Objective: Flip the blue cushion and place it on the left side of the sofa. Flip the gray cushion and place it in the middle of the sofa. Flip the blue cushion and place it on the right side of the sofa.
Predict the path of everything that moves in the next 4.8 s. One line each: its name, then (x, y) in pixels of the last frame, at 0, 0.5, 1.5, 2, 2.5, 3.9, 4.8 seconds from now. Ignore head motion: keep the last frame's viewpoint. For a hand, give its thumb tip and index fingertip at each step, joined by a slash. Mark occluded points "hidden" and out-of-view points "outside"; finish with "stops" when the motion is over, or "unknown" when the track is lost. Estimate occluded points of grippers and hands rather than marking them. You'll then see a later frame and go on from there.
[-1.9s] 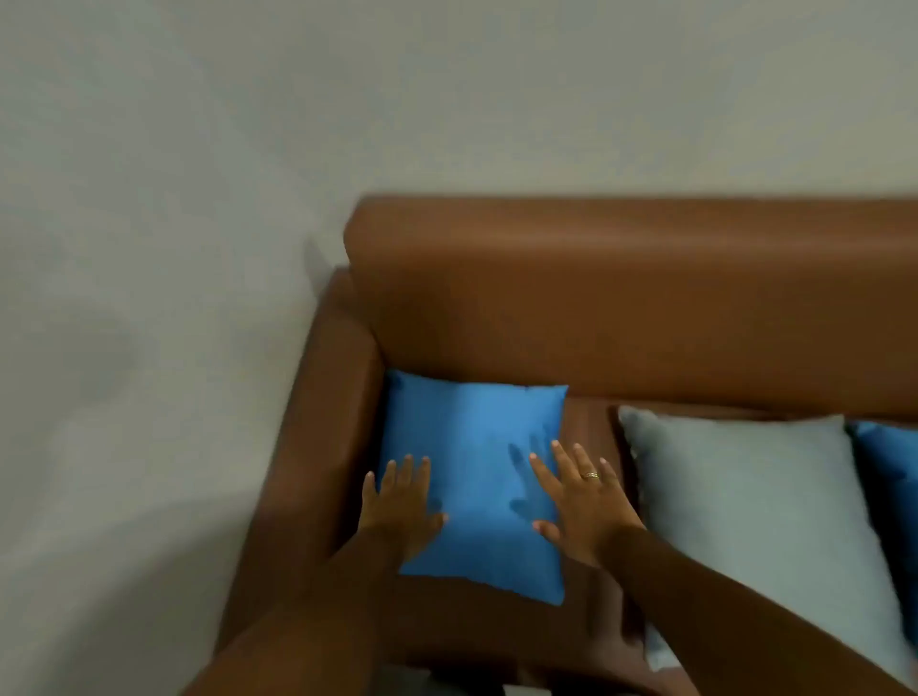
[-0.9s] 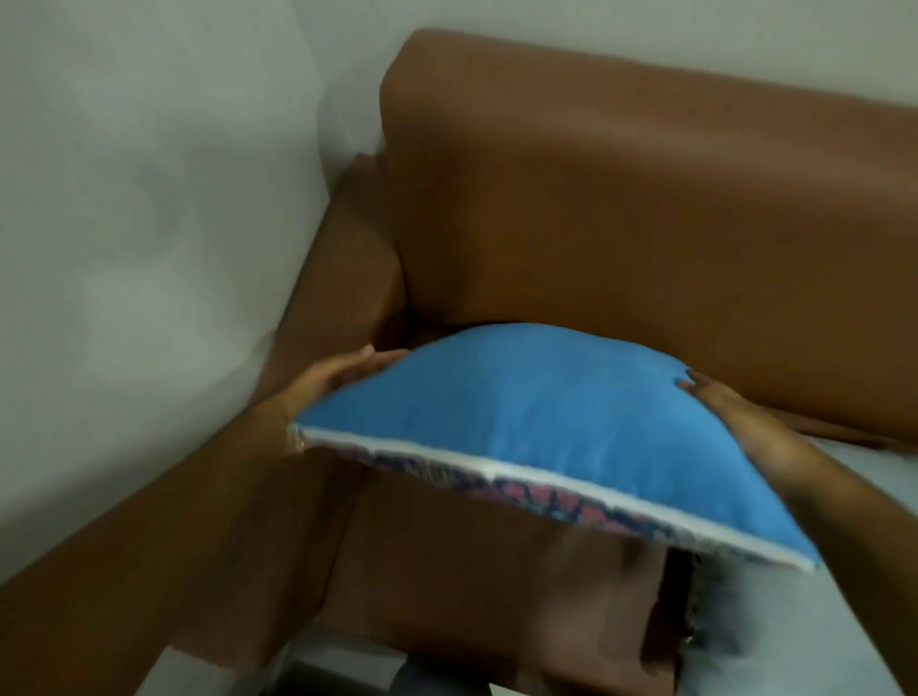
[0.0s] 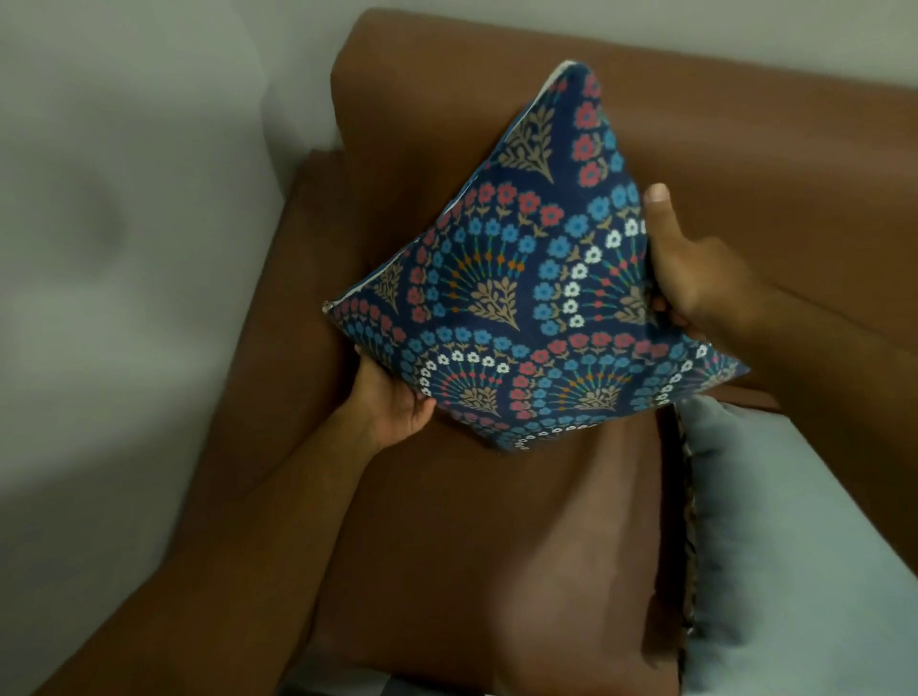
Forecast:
blue cushion with fan pattern: (524, 287) (530, 306) stops
gray cushion with cream floral side: (796, 560) (796, 560) (781, 545) outside (890, 358) (721, 351) (721, 351)
left hand: (358, 329)/(429, 351) (550, 472)/(546, 474) (758, 518)/(683, 479) unknown
right hand: (651, 184)/(636, 295) (726, 564)/(776, 489) outside outside outside outside outside

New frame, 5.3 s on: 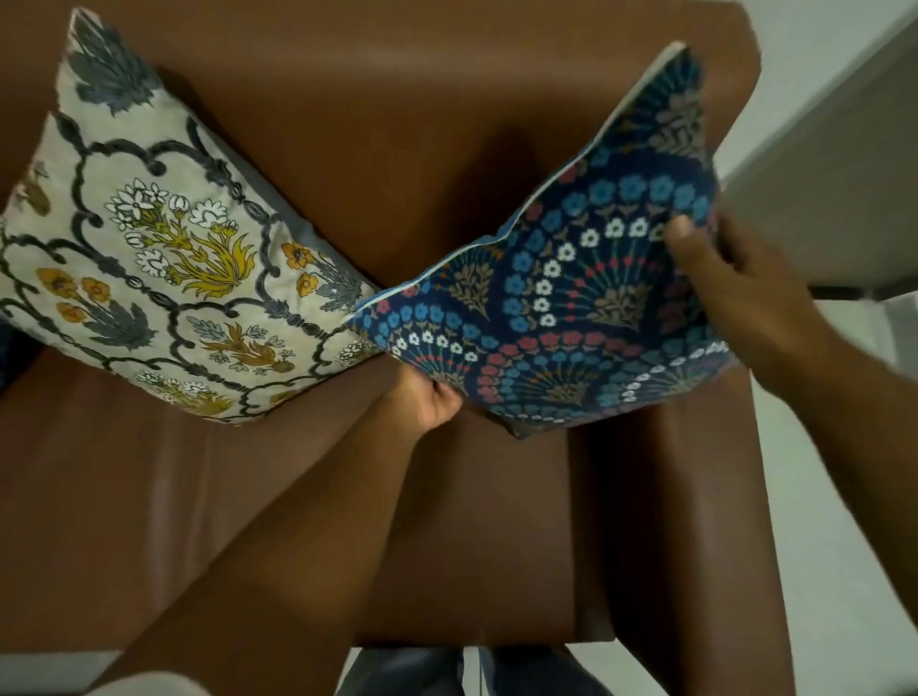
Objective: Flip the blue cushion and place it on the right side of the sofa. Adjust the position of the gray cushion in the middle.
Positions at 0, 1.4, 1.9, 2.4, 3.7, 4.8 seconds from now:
gray cushion with cream floral side: (172, 258) (172, 258) (172, 258) (172, 258) (251, 255) (301, 266)
blue cushion with fan pattern: (574, 294) (605, 263) (597, 264) (585, 281) stops
left hand: (433, 345)/(441, 361) (551, 275)/(517, 209) (559, 340)/(495, 261) (499, 383)/(470, 303) outside (47, 332)/outside
right hand: (675, 211)/(658, 188) (705, 374)/(657, 348) (664, 412)/(612, 389) (643, 418)/(589, 400) (270, 314)/(305, 315) (236, 396)/(281, 409)

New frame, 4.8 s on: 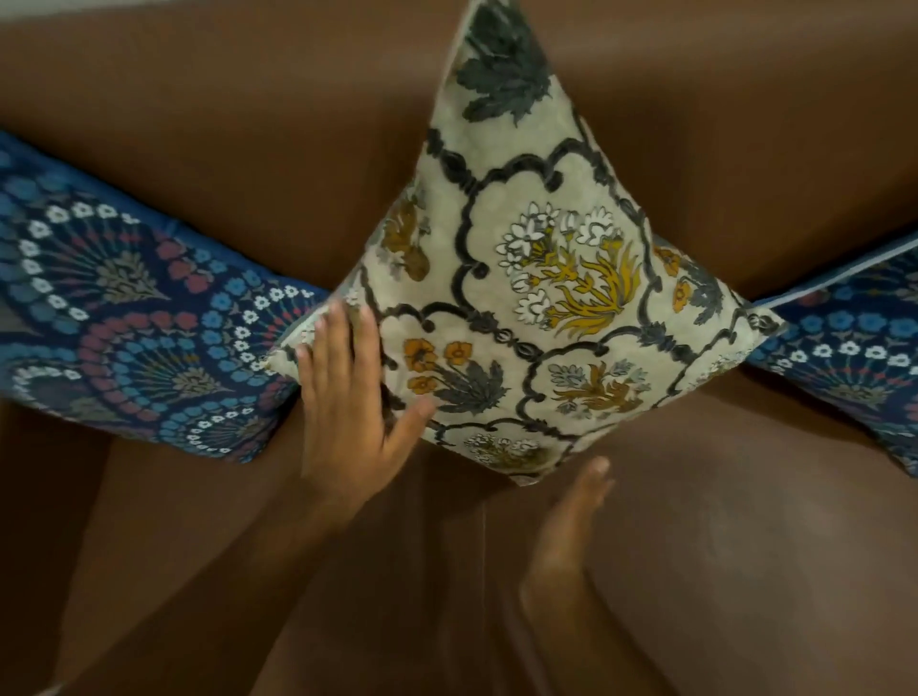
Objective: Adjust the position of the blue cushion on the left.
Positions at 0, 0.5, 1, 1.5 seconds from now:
blue cushion with fan pattern: (136, 316) (113, 297) outside outside
gray cushion with cream floral side: (531, 294) (573, 347) stops
left hand: (430, 390)/(361, 308) outside outside (15, 321)/outside
right hand: (590, 458)/(590, 466) (276, 381)/(281, 390) (196, 360)/(197, 363) (199, 319)/(277, 340)

